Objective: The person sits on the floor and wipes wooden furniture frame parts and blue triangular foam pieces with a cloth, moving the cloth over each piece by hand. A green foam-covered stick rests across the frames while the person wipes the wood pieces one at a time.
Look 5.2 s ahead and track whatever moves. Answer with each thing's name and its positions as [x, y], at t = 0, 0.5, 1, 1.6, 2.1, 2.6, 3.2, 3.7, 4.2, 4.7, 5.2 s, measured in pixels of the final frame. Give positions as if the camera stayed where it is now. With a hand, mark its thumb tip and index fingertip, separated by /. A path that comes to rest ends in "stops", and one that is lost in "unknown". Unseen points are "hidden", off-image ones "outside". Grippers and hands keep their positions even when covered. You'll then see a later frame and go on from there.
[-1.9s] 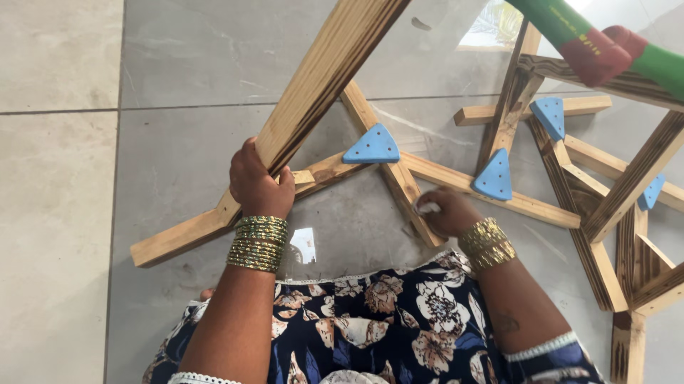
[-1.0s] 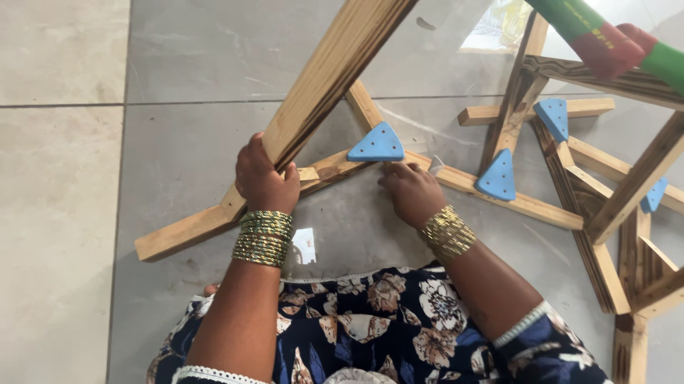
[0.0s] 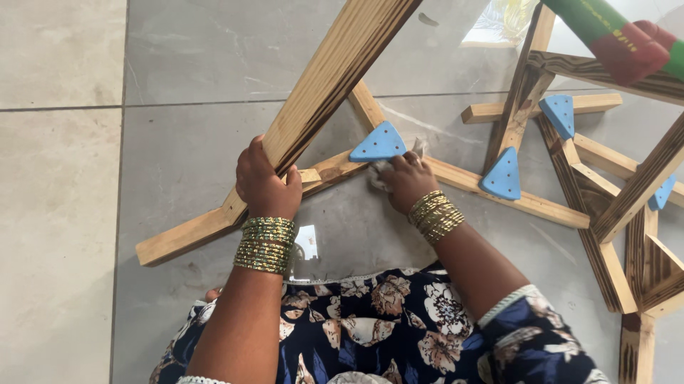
wooden walker frame with green handle and blue triangle: [299, 122] [304, 119] [308, 113] [305, 112] [302, 114] [304, 106] [304, 110] [305, 110] [301, 112] [299, 110] [296, 109]
off-white wiping cloth: [393, 166] [412, 211] [378, 134] [418, 220] [347, 173] [352, 51] [318, 138] [302, 179] [313, 171] [292, 197] [321, 173]
left hand: [293, 170]/[262, 134] [304, 168]/[264, 135] [297, 166]/[266, 132] [311, 160]/[256, 122] [352, 180]/[347, 156] [296, 134]/[285, 109] [270, 128]/[275, 115] [265, 137]/[267, 129] [265, 136]/[267, 128] [272, 139]/[261, 123] [287, 148]/[258, 122]
right hand: [391, 190]/[378, 178] [409, 213]/[400, 192] [384, 128]/[382, 119] [429, 229]/[427, 204] [355, 213]/[360, 169] [343, 74]/[355, 44] [281, 217]/[269, 198] [297, 214]/[289, 204] [299, 208]/[308, 173] [268, 235]/[257, 216] [322, 199]/[316, 181]

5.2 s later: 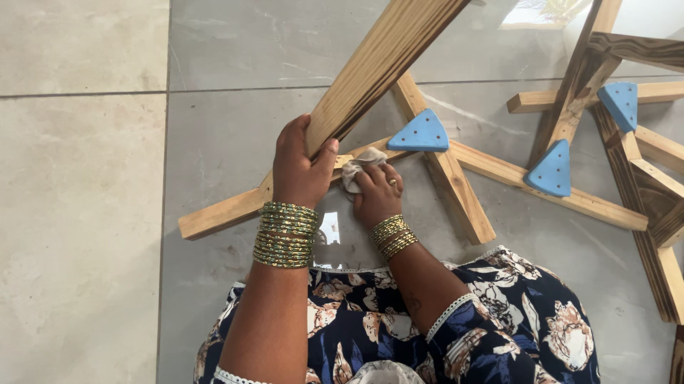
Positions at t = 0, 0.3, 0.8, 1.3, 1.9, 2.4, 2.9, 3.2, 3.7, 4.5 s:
wooden walker frame with green handle and blue triangle: [342, 103] [340, 106] [342, 104] [345, 101] [344, 103] [345, 105] [342, 106] [338, 103] [338, 103] [329, 66]
off-white wiping cloth: [361, 167] [365, 163] [372, 155] [353, 167] [395, 134] [433, 104] [440, 134] [495, 144] [444, 161] [373, 206]
left hand: [333, 143]/[306, 116] [342, 145]/[306, 116] [339, 143]/[307, 113] [341, 145]/[306, 113] [341, 145]/[307, 114] [342, 146]/[308, 114] [338, 150]/[302, 114] [337, 149]/[296, 118] [358, 152]/[289, 130] [306, 102]/[267, 72]
right hand: [361, 194]/[356, 176] [310, 219]/[306, 192] [376, 170]/[372, 145] [349, 170]/[344, 151] [319, 172]/[317, 162] [441, 123]/[435, 104] [460, 161]/[452, 147] [497, 158]/[497, 147] [436, 168]/[444, 149] [369, 211]/[388, 179]

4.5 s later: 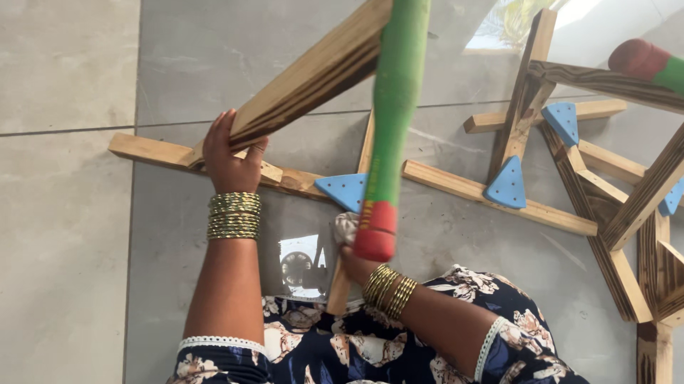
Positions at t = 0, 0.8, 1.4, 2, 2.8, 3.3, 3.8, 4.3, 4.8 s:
wooden walker frame with green handle and blue triangle: [294, 98] [284, 120] [278, 119] [274, 116] [270, 112] [270, 113] [272, 111] [273, 108] [278, 109]
off-white wiping cloth: [346, 228] [319, 259] [350, 181] [339, 185] [339, 185] [358, 175] [377, 166] [363, 174] [406, 134]
left hand: [271, 133]/[232, 106] [274, 116]/[240, 84] [346, 208]/[317, 172] [339, 251]/[311, 229] [308, 203]/[287, 187] [316, 199]/[295, 186] [329, 215]/[312, 201] [363, 258]/[327, 221] [367, 259]/[333, 220]
right hand: [343, 234]/[358, 201] [308, 283]/[336, 243] [346, 208]/[346, 179] [365, 197]/[355, 174] [349, 209]/[340, 187] [288, 310]/[278, 298] [387, 190]/[379, 167] [383, 195]/[364, 180] [406, 166]/[401, 135]

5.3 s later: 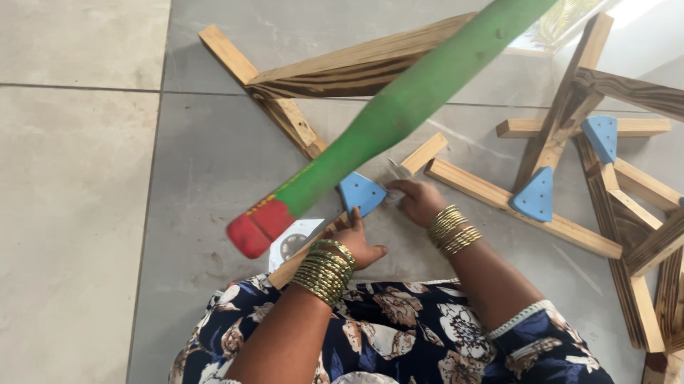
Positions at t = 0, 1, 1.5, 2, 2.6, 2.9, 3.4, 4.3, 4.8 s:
wooden walker frame with green handle and blue triangle: [312, 87] [321, 93] [322, 91] [319, 89] [315, 86] [309, 87] [306, 87] [296, 92] [295, 92]
off-white wiping cloth: [398, 176] [302, 119] [334, 124] [329, 145] [357, 156] [391, 169] [393, 160] [364, 219] [395, 182]
left hand: [385, 251]/[351, 204] [394, 251]/[376, 213] [404, 246]/[396, 210] [387, 239]/[374, 215] [374, 237]/[353, 208] [371, 241]/[341, 200] [341, 232]/[337, 220] [335, 221]/[333, 218] [347, 231]/[336, 213]
right hand: [404, 200]/[386, 185] [298, 137]/[292, 119] [348, 146]/[338, 135] [342, 159]/[339, 156] [367, 183]/[355, 168] [407, 170]/[396, 161] [406, 178]/[393, 161] [358, 228]/[359, 221] [381, 211]/[380, 180]

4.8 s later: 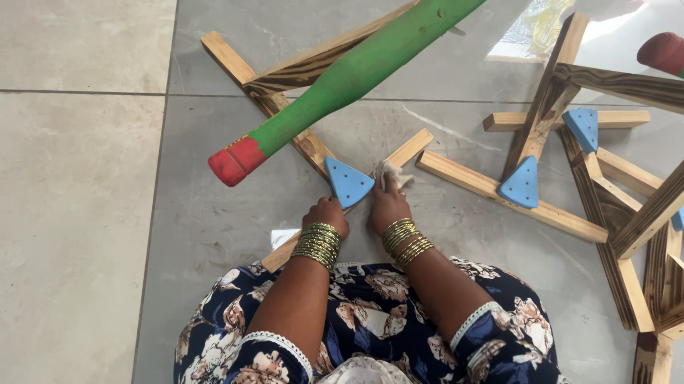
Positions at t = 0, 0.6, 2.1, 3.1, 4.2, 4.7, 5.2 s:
wooden walker frame with green handle and blue triangle: [293, 93] [293, 94] [298, 92] [272, 91] [291, 102] [313, 107] [312, 106]
off-white wiping cloth: [390, 176] [389, 184] [390, 156] [364, 165] [391, 188] [326, 185] [359, 191]
left hand: [345, 223]/[335, 207] [350, 227]/[334, 208] [345, 220]/[336, 217] [317, 203]/[316, 196] [288, 211]/[291, 211] [324, 222]/[297, 191] [320, 219]/[305, 207]
right hand: [377, 204]/[375, 174] [398, 195]/[391, 180] [399, 174]/[390, 157] [361, 185]/[360, 164] [388, 195]/[395, 187] [334, 194]/[322, 175] [368, 188]/[363, 178]

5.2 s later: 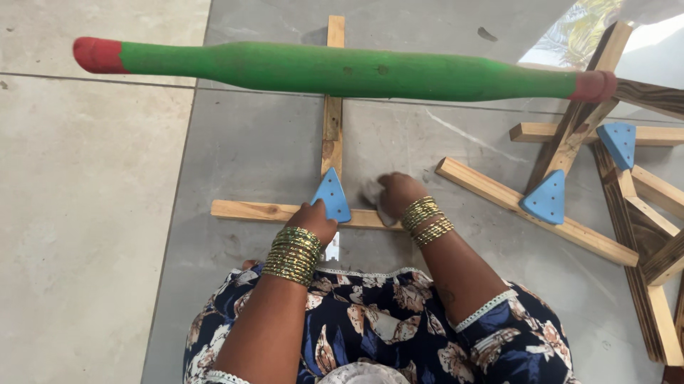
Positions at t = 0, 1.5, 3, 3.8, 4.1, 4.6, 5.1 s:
wooden walker frame with green handle and blue triangle: [333, 107] [333, 91] [328, 99] [334, 108] stops
off-white wiping cloth: [374, 195] [352, 236] [243, 202] [237, 200] [282, 206] [343, 177] [333, 165]
left hand: [333, 220]/[320, 207] [327, 208]/[313, 181] [363, 209]/[347, 188] [378, 213]/[357, 192] [366, 209]/[351, 195] [361, 187]/[338, 174] [362, 196]/[323, 168]
right hand: [384, 192]/[379, 182] [362, 238]/[353, 215] [230, 225]/[215, 212] [234, 224]/[218, 210] [283, 232]/[268, 214] [328, 220]/[326, 191] [323, 191]/[322, 165]

